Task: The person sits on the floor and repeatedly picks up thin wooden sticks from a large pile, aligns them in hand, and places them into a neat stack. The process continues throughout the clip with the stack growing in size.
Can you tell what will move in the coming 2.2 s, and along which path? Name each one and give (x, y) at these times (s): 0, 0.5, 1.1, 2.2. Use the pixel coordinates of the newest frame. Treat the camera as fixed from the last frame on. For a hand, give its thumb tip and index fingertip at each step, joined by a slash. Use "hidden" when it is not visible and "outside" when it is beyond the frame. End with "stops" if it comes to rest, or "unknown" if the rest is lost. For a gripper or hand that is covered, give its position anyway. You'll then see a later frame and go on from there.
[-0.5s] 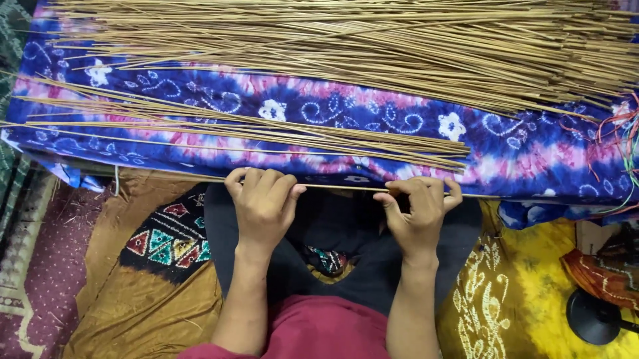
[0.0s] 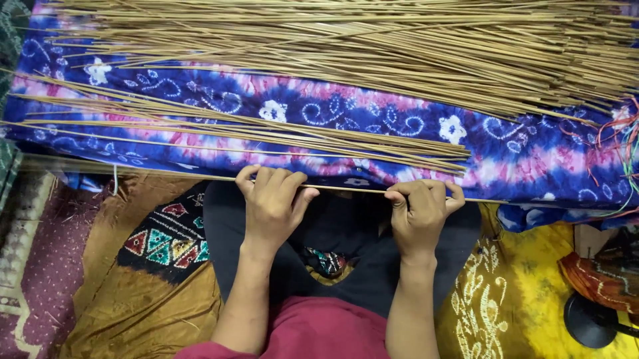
single thin wooden stick: (272, 183) (265, 181) (251, 150) hidden
small bundle of thin wooden sticks: (255, 132) (255, 132) (255, 132) (237, 127)
left hand: (318, 185)/(305, 178) (317, 183)/(305, 180) (295, 153)/(288, 153) (321, 152)/(297, 141)
right hand: (381, 190)/(390, 192) (375, 192)/(385, 192) (401, 162)/(409, 160) (416, 173)/(423, 162)

